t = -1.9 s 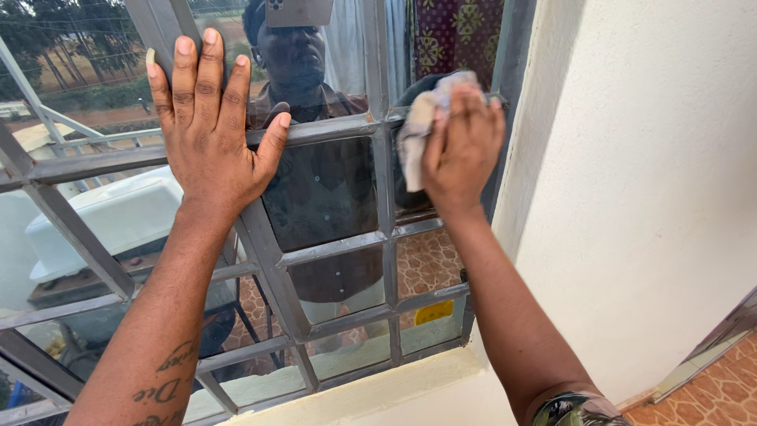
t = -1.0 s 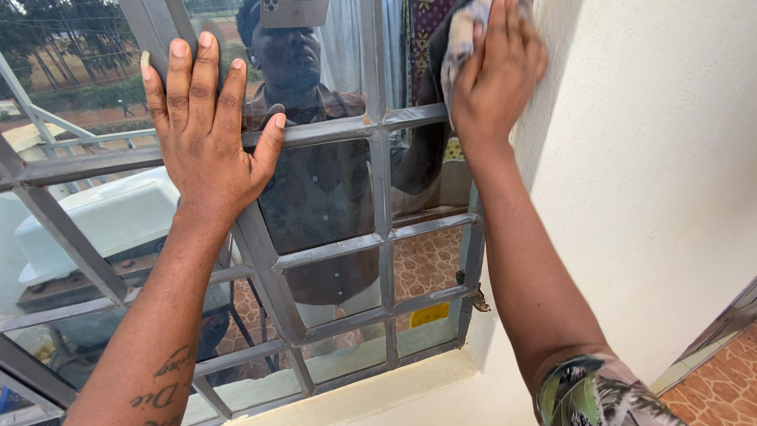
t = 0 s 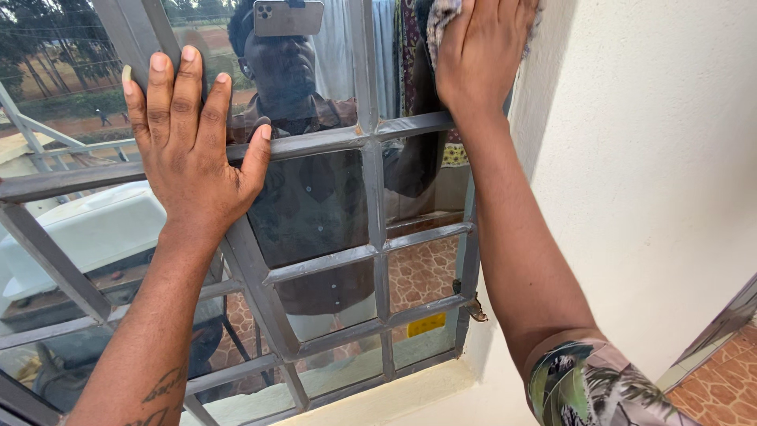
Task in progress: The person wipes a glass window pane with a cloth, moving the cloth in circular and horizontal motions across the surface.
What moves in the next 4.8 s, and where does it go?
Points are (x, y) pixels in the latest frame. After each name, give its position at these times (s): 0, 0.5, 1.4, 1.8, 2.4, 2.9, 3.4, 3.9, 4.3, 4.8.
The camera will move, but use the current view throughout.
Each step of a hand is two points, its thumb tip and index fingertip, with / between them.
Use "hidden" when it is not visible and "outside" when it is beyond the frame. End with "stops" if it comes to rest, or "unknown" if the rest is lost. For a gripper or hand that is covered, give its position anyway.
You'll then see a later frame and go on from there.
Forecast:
grey and beige cleaning cloth: (479, 21) (469, 95) (457, 194) (454, 226) (458, 186) (453, 155) (435, 148) (401, 173) (336, 116) (299, 88)
left hand: (261, 132)/(227, 82) (259, 139)/(233, 81) (253, 143)/(233, 77) (255, 143)/(233, 77) (249, 144)/(225, 81) (248, 143)/(230, 81) (246, 144)/(223, 82) (248, 140)/(224, 90) (247, 134)/(224, 92) (232, 134)/(213, 87)
right hand: (464, 25)/outside (465, 100)/(505, 64) (447, 198)/(479, 167) (445, 227)/(474, 198) (447, 184)/(476, 156) (450, 164)/(474, 136) (416, 162)/(439, 130) (380, 192)/(406, 154) (306, 129)/(310, 90) (256, 111)/(268, 50)

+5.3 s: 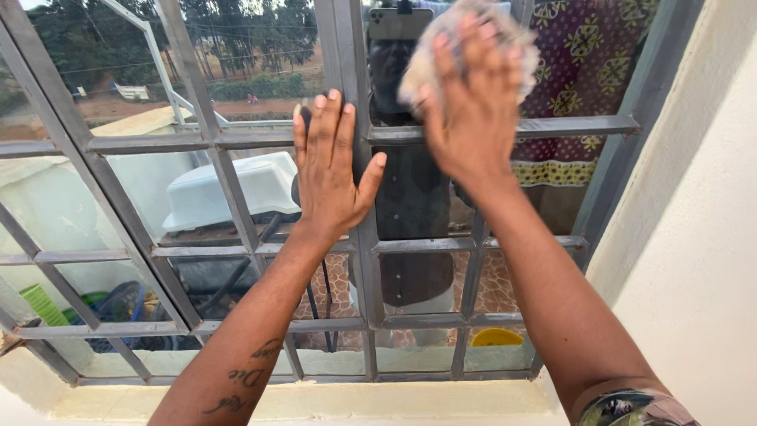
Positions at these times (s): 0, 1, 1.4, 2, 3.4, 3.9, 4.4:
grey and beige cleaning cloth: (468, 59) (392, 67) (472, 5) (468, 125) (395, 57) (397, 51) (451, 33)
left hand: (381, 152)/(345, 101) (384, 166)/(348, 119) (385, 167)/(348, 118) (383, 163)/(349, 117) (380, 163)/(349, 112) (381, 167)/(355, 120) (377, 166)/(355, 123)
right hand: (416, 88)/(428, 32) (357, 104)/(361, 46) (427, 32)/outside (435, 138)/(467, 93) (376, 78)/(376, 39) (374, 75)/(376, 31) (430, 38)/outside

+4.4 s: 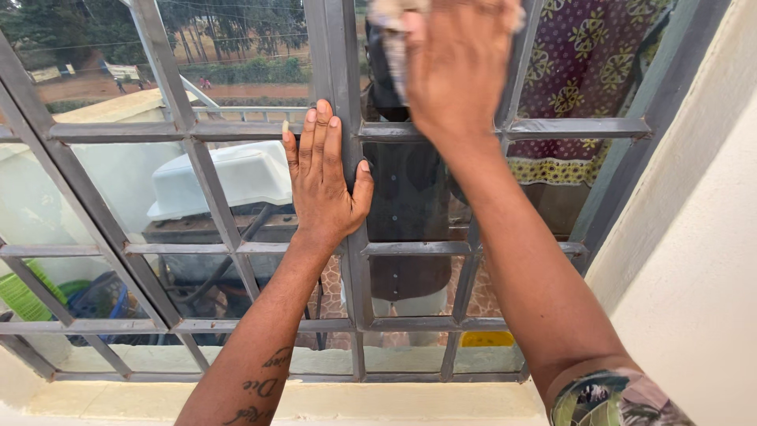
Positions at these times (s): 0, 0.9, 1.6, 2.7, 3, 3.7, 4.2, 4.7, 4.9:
grey and beige cleaning cloth: (435, 21) (463, 84) (426, 139) (394, 140) (481, 139) (501, 43) (507, 19) (507, 16) (504, 110)
left hand: (360, 163)/(334, 117) (359, 164)/(332, 119) (362, 161)/(334, 119) (352, 169)/(328, 117) (359, 172)/(328, 116) (356, 171)/(322, 118) (355, 173)/(319, 119) (394, 182)/(356, 135) (433, 191)/(404, 148)
right hand: (412, 27)/outside (436, 96)/(478, 43) (410, 151)/(424, 115) (381, 156)/(385, 126) (480, 142)/(492, 113) (506, 30)/(518, 27) (505, 23)/outside (501, 20)/outside (496, 104)/(516, 81)

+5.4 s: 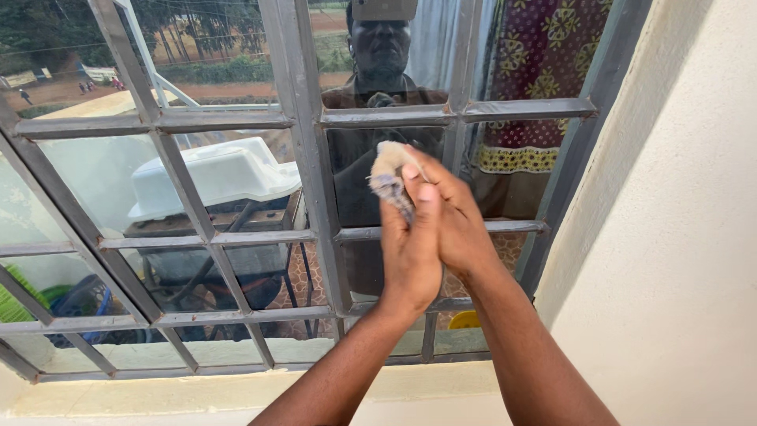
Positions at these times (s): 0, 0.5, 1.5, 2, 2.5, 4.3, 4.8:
grey and beige cleaning cloth: (396, 178) (329, 61) (428, 20) (415, 22) hidden hidden hidden
left hand: (427, 191)/(416, 156) (336, 92)/(316, 33) (452, 54)/(428, 10) (439, 56)/(411, 4) (388, 26)/(366, 25) unknown
right hand: (413, 172)/(397, 147) (432, 145)/(458, 106) (438, 159)/(468, 108) (443, 161)/(474, 106) (439, 165)/(471, 106) (425, 168)/(466, 114) (421, 160)/(463, 118)

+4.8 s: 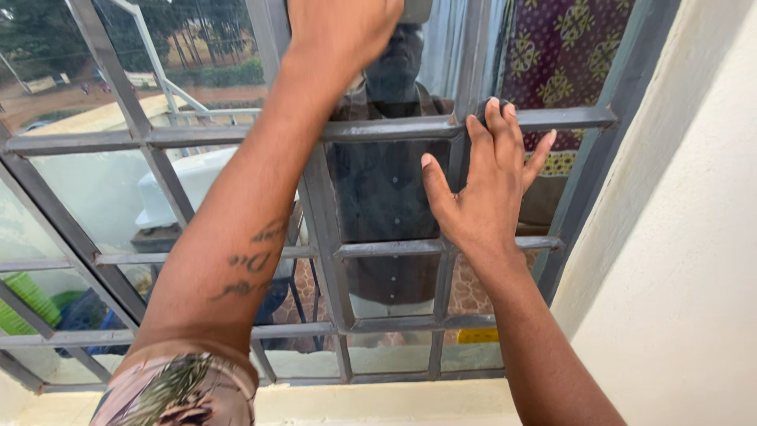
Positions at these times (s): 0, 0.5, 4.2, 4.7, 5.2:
right hand: (430, 163)/(476, 119) (429, 57)/outside outside outside outside

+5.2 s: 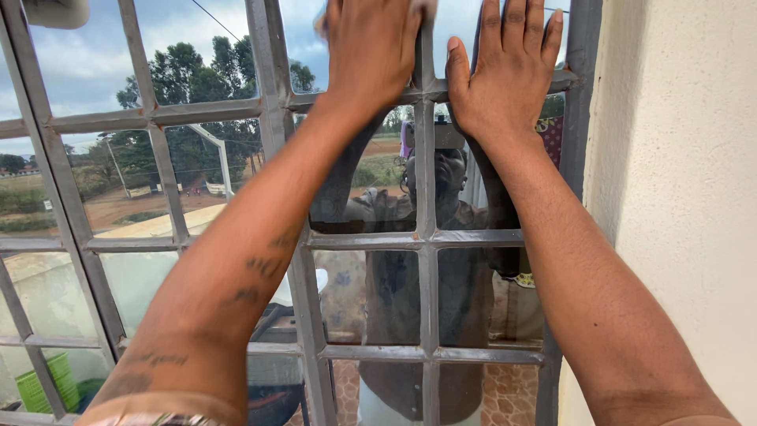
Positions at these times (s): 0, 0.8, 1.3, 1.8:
grey and beige cleaning cloth: (374, 12) (327, 93) (289, 53) (319, 48)
left hand: (416, 19)/outside (347, 105)/(350, 82) (319, 67)/(306, 32) (365, 46)/(368, 42)
right hand: (455, 44)/outside (460, 51)/(497, 0) (463, 55)/(499, 4) (463, 67)/(499, 21)

